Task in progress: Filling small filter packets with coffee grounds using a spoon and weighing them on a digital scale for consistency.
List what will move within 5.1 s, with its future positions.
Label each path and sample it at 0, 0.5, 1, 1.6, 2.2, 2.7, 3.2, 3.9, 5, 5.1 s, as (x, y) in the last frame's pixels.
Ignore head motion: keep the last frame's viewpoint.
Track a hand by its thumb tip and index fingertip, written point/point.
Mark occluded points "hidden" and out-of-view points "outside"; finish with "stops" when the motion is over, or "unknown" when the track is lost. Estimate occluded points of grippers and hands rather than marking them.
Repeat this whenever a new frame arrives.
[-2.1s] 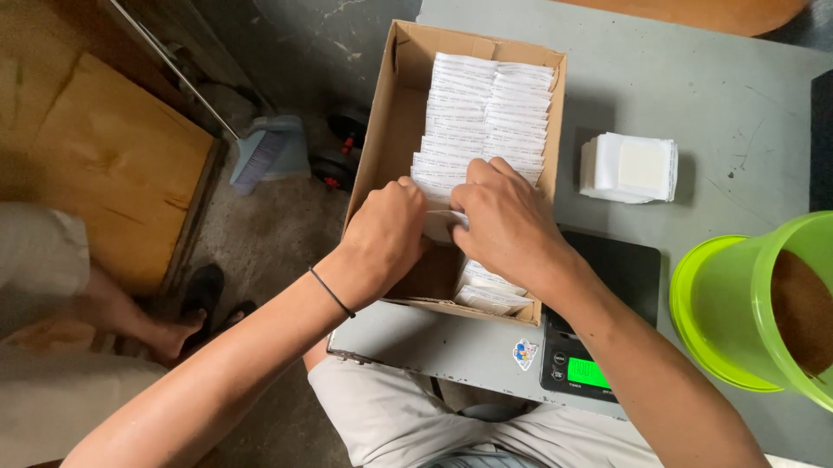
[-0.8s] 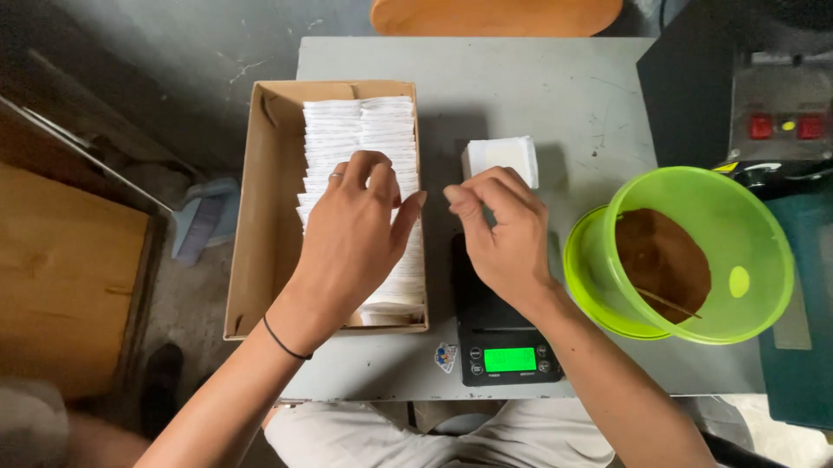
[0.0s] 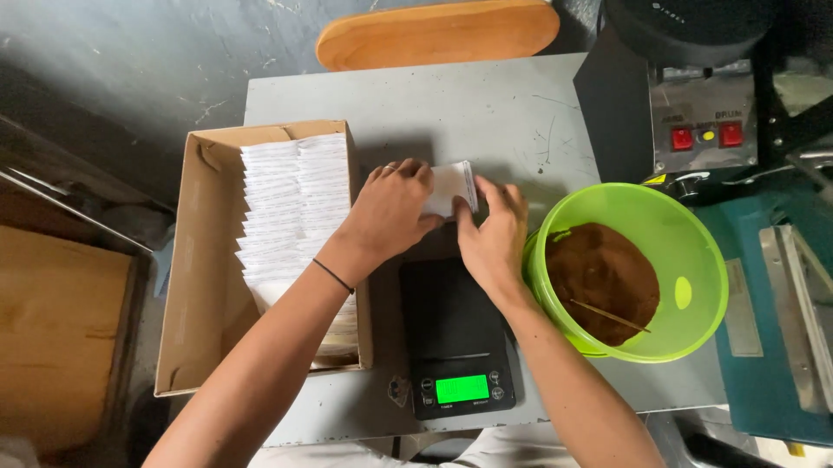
white filter packet: (445, 187) (444, 188) (445, 186) (441, 176) (448, 196) (449, 197) (444, 193) (440, 199) (441, 232) (440, 229)
left hand: (433, 223)/(423, 183) (432, 222)/(424, 190) (454, 181)/(440, 186) (451, 187)/(445, 196) (469, 204)/(463, 213) (465, 205)/(463, 215) (462, 212)/(453, 214) (451, 219)/(442, 221) (424, 253)/(440, 201) (430, 255)/(443, 200)
right hand: (458, 200)/(476, 179) (459, 199)/(470, 186) (477, 192)/(475, 189) (473, 205)/(466, 190) (484, 216)/(474, 198) (482, 217)/(473, 203) (465, 218)/(461, 196) (481, 214)/(475, 214) (461, 234)/(460, 262) (443, 240)/(453, 257)

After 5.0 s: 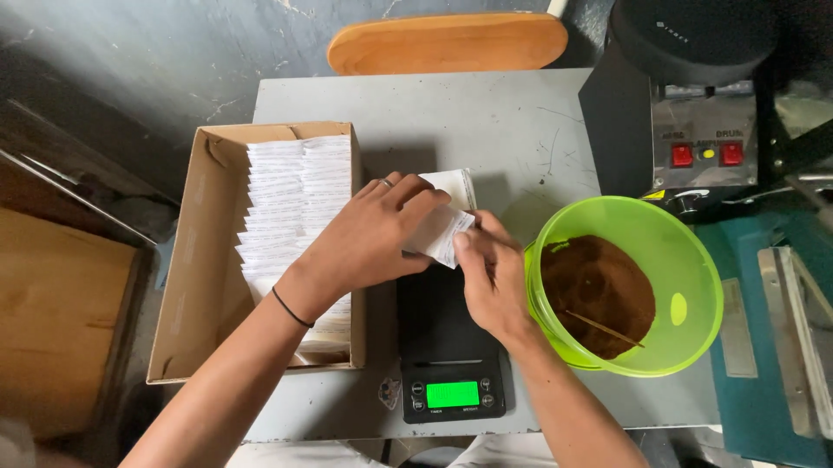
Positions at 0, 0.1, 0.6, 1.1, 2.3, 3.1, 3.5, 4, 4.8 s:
white filter packet: (440, 234) (439, 231) (448, 235) (443, 241) (484, 274) (531, 295) (532, 292) (541, 297) (527, 288)
long gold spoon: (599, 328) (599, 328) (599, 328) (599, 328) hidden (603, 321) (597, 306) (599, 295) (603, 276)
left hand: (422, 255)/(441, 204) (429, 257)/(443, 202) (435, 258)/(446, 209) (430, 254)/(449, 211) (480, 292)/(490, 236) (530, 324)/(531, 268) (534, 319)/(533, 269) (545, 324)/(544, 274) (527, 315)/(527, 266)
right hand: (459, 236)/(457, 264) (442, 241)/(450, 259) (430, 240)/(442, 262) (420, 259)/(450, 270) (584, 275)/(584, 250) (633, 342)/(683, 340) (639, 321)/(643, 335) (640, 235)/(630, 230) (619, 267)/(605, 278)

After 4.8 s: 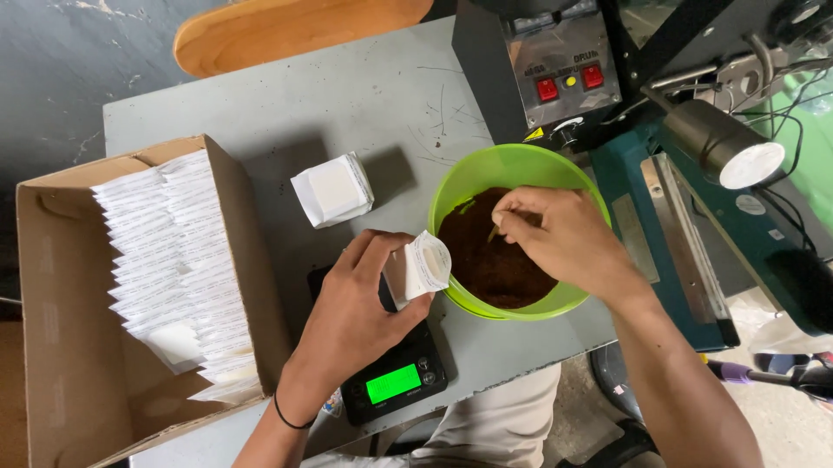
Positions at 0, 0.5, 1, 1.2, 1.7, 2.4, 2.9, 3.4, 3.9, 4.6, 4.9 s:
white filter packet: (418, 266) (413, 260) (421, 247) (425, 248) (423, 246) (417, 249) (423, 247) (430, 251) (415, 255) (418, 258) (421, 260)
long gold spoon: (496, 230) (509, 206) (517, 189) (505, 192) (485, 229) (500, 218) (526, 191) (478, 221) (516, 203) (515, 214) (517, 201)
left hand: (425, 293)/(412, 244) (425, 290)/(402, 238) (432, 275)/(406, 227) (436, 276)/(409, 228) (437, 273)/(412, 235) (431, 274)/(404, 234) (436, 273)/(408, 232) (442, 280)/(419, 235) (427, 279)/(406, 238) (427, 284)/(409, 244) (431, 286)/(410, 244)
right hand: (503, 219)/(495, 233) (531, 187)/(522, 191) (561, 153)/(548, 159) (538, 159)/(528, 166) (516, 234)/(511, 216) (521, 202)/(506, 202) (572, 159)/(560, 162) (499, 205)/(492, 203) (559, 186)/(557, 177) (549, 193)/(536, 193) (563, 167)/(547, 166)

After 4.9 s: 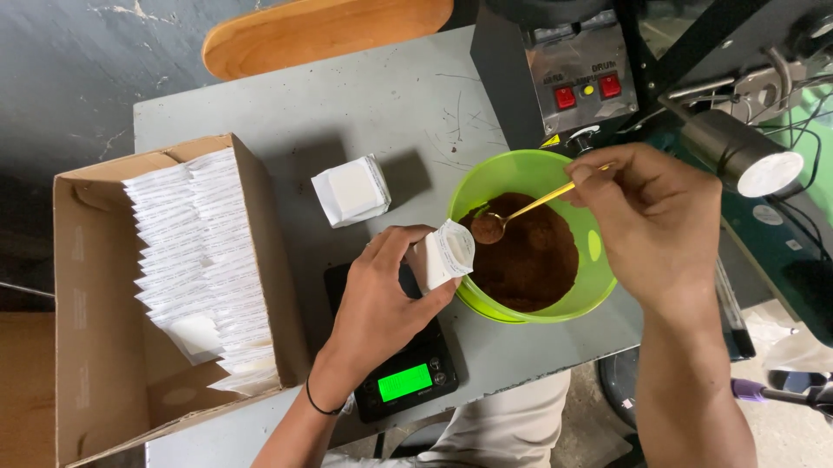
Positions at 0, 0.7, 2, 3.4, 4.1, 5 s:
white filter packet: (442, 256) (393, 270) (384, 302) (396, 294) (436, 279) (423, 281)
long gold spoon: (541, 200) (528, 202) (496, 238) (517, 220) (492, 284) (548, 216)
left hand: (452, 282)/(433, 241) (412, 292)/(392, 255) (382, 316)/(352, 275) (388, 323)/(375, 268) (436, 297)/(429, 252) (429, 303)/(413, 261)
right hand: (588, 168)/(572, 167) (576, 184)/(574, 175) (520, 226)/(512, 219) (544, 213)/(541, 204) (527, 301)/(519, 288) (591, 200)/(587, 191)

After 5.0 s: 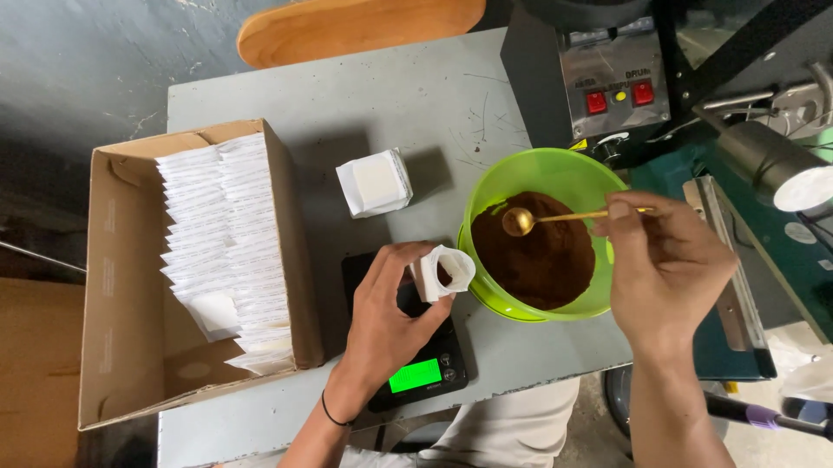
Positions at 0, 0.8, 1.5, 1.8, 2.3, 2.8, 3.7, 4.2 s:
white filter packet: (442, 273) (408, 286) (398, 287) (398, 287) (398, 287) (415, 282) (465, 275) (445, 272)
long gold spoon: (573, 216) (513, 237) (506, 244) (506, 244) (512, 241) (529, 229) (493, 274) (537, 241)
left hand: (446, 295)/(434, 252) (416, 308)/(392, 267) (356, 320)/(347, 277) (357, 319)/(348, 273) (415, 320)/(375, 251) (404, 305)/(399, 259) (454, 294)/(454, 255) (442, 294)/(429, 255)
right hand: (618, 203)/(615, 193) (531, 234)/(524, 223) (529, 237)/(523, 229) (528, 237)/(522, 229) (535, 234)/(528, 227) (556, 229)/(552, 217) (509, 272)/(502, 271) (580, 229)/(575, 220)

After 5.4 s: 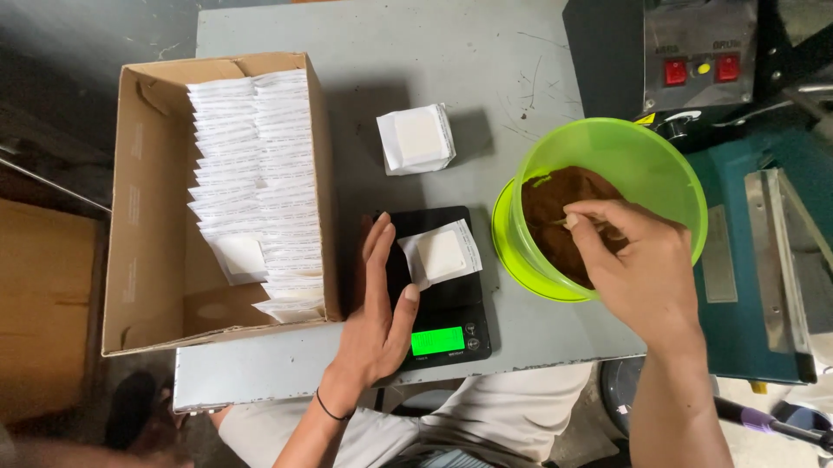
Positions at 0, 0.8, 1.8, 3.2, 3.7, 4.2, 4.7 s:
white filter packet: (440, 255) (440, 255) (456, 244) (448, 245) (444, 258) (433, 255) (433, 255)
long gold spoon: (560, 221) (558, 224) (604, 198) (599, 211) (574, 223) (566, 220) (567, 221)
left hand: (408, 288)/(391, 228) (412, 289)/(383, 230) (449, 267)/(446, 218) (448, 267)/(434, 222) (438, 278)/(432, 237) (404, 289)/(387, 233) (410, 290)/(389, 232)
right hand: (577, 220)/(570, 210) (576, 220)/(566, 211) (631, 215)/(622, 203) (656, 204)/(644, 193) (587, 219)/(576, 211) stops

